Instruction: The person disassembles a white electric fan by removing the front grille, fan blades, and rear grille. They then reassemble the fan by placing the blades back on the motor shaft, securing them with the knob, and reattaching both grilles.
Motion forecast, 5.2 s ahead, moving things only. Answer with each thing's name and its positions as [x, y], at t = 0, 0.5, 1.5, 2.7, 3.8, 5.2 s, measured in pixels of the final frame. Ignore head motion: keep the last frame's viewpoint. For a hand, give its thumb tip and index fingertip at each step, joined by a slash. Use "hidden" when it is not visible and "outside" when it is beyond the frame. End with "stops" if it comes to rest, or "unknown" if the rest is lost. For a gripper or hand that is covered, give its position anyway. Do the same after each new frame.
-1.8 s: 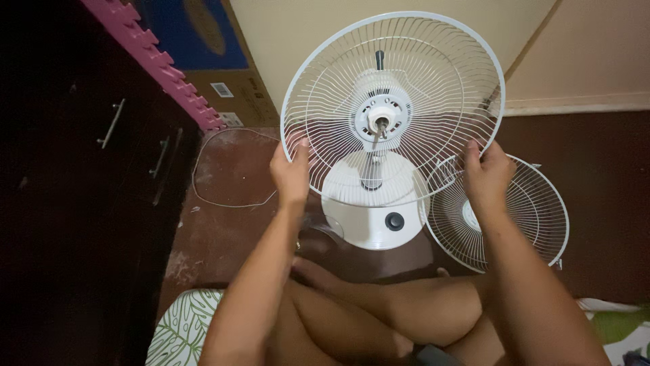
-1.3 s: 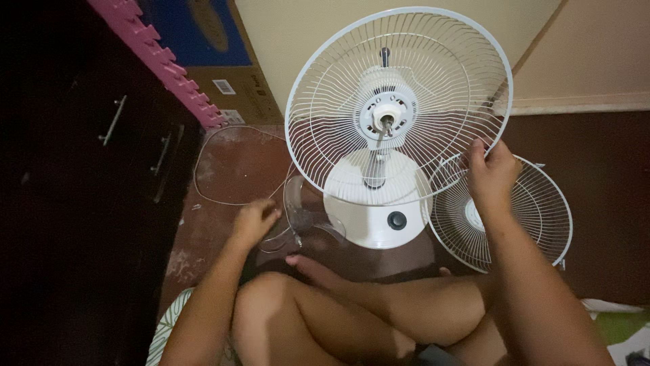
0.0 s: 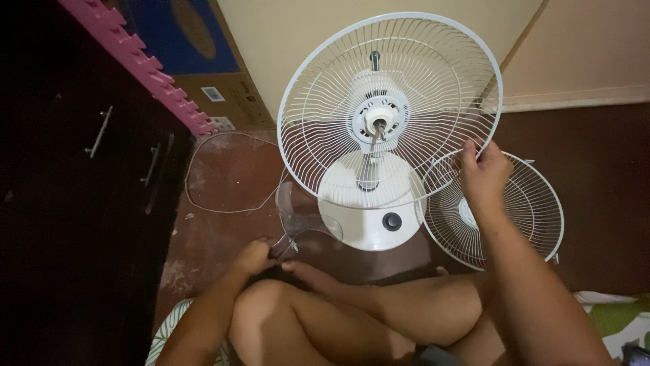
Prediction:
clear plastic fan blade: [296, 223] [278, 221] [285, 209] [392, 181] [381, 144] [376, 135]
left hand: [275, 263]/[280, 242] [267, 265]/[264, 244] [293, 251]/[276, 216] [319, 208]/[333, 180] [306, 174]/[301, 154] [304, 172]/[301, 153]
right hand: [468, 142]/[465, 144] [467, 141]/[466, 144] [472, 145]/[474, 138] [413, 193]/[412, 172] [401, 150]/[402, 135] [395, 141]/[399, 124]

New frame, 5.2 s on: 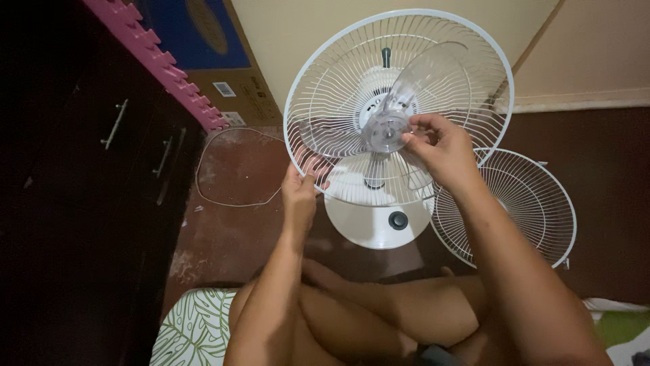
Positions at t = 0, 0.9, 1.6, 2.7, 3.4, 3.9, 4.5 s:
black round blade knob: [398, 221] [398, 221] [398, 221] [388, 217] [371, 194] [386, 137] [390, 132]
left hand: [311, 168]/[309, 149] [313, 150]/[311, 143] [316, 145]/[314, 147] stops
right hand: [404, 139]/[409, 122] [404, 138]/[408, 123] [421, 163]/[428, 170] [388, 220]/[393, 214] [372, 210]/[372, 200] [383, 153]/[399, 141] [390, 155]/[383, 133]

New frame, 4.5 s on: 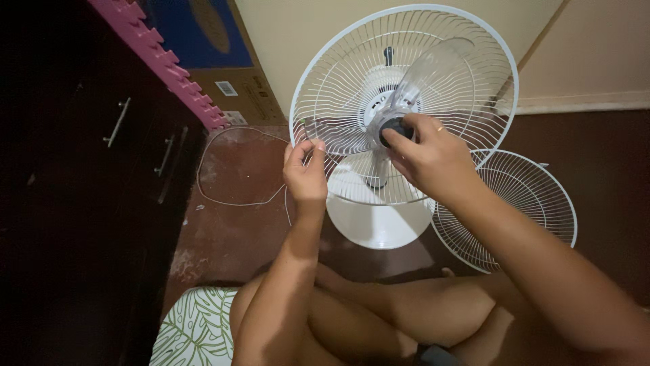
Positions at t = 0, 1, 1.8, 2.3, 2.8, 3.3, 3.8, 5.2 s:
right hand: [394, 155]/[388, 133] [388, 150]/[397, 122] [390, 150]/[385, 136] [407, 155]/[391, 134] [390, 154]/[410, 129] [398, 158]/[394, 129] [404, 157]/[391, 137] [397, 153]/[398, 132]

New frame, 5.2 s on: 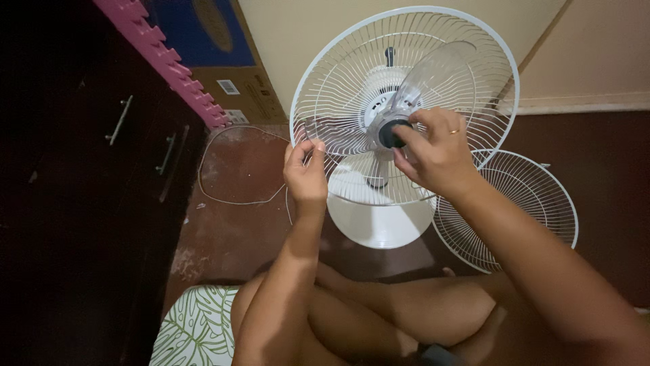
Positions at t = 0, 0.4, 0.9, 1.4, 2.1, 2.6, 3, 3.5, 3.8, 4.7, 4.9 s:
left hand: [321, 144]/[320, 144] [321, 144]/[319, 144] [321, 145]/[318, 144] [320, 144]/[319, 144] [320, 145]/[320, 145] [320, 145]/[319, 144] [321, 145]/[319, 144] [322, 146]/[319, 144] [317, 146]/[318, 144] [306, 170]/[306, 154] [306, 169]/[306, 153]
right hand: [397, 152]/[399, 131] [390, 152]/[413, 124] [402, 152]/[387, 138] [397, 154]/[400, 131] [394, 153]/[405, 130] [393, 155]/[406, 130] [396, 152]/[403, 130] [501, 116]/[527, 95] [500, 129]/[503, 126] [512, 131]/[509, 130] [566, 140]/[563, 142]

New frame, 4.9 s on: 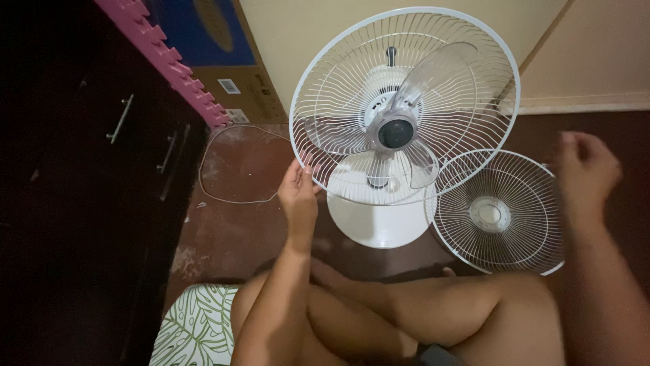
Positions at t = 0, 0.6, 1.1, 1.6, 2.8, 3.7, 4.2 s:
white front grille with solid center cap: [490, 213] [490, 213] [491, 213] [501, 209] [499, 238] [408, 201] [410, 167]
left hand: [308, 167]/[308, 152] [310, 168]/[308, 152] [310, 168]/[308, 152] [310, 167]/[309, 152] [309, 168]/[308, 152] [287, 164]/[303, 169] [284, 139]/[300, 141]
right hand: [569, 141]/[566, 142] [530, 265]/[529, 256] [535, 263]/[529, 252] [557, 254]/[546, 239] [579, 121]/[565, 136] [532, 89]/[521, 86] [492, 101]/[512, 50]

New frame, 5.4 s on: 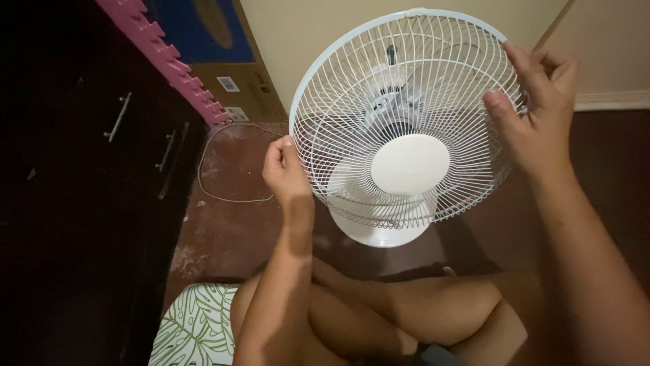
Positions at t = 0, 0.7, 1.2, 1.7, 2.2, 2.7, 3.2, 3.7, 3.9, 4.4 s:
white front grille with solid center cap: [410, 165] [408, 164] [405, 162] [405, 158] stops
left hand: [287, 140]/[297, 142] [291, 146]/[299, 136] [299, 153]/[287, 137] [326, 157]/[285, 140] [327, 158]/[295, 141] [343, 158]/[286, 142] stops
right hand: [481, 96]/[504, 50] [482, 99]/[506, 53] [481, 98]/[511, 55] [479, 99]/[523, 56] [479, 97]/[520, 58] [477, 100]/[519, 60] [505, 117]/[568, 77] [501, 138]/[525, 116] [503, 137]/[524, 115] [499, 139]/[510, 116]

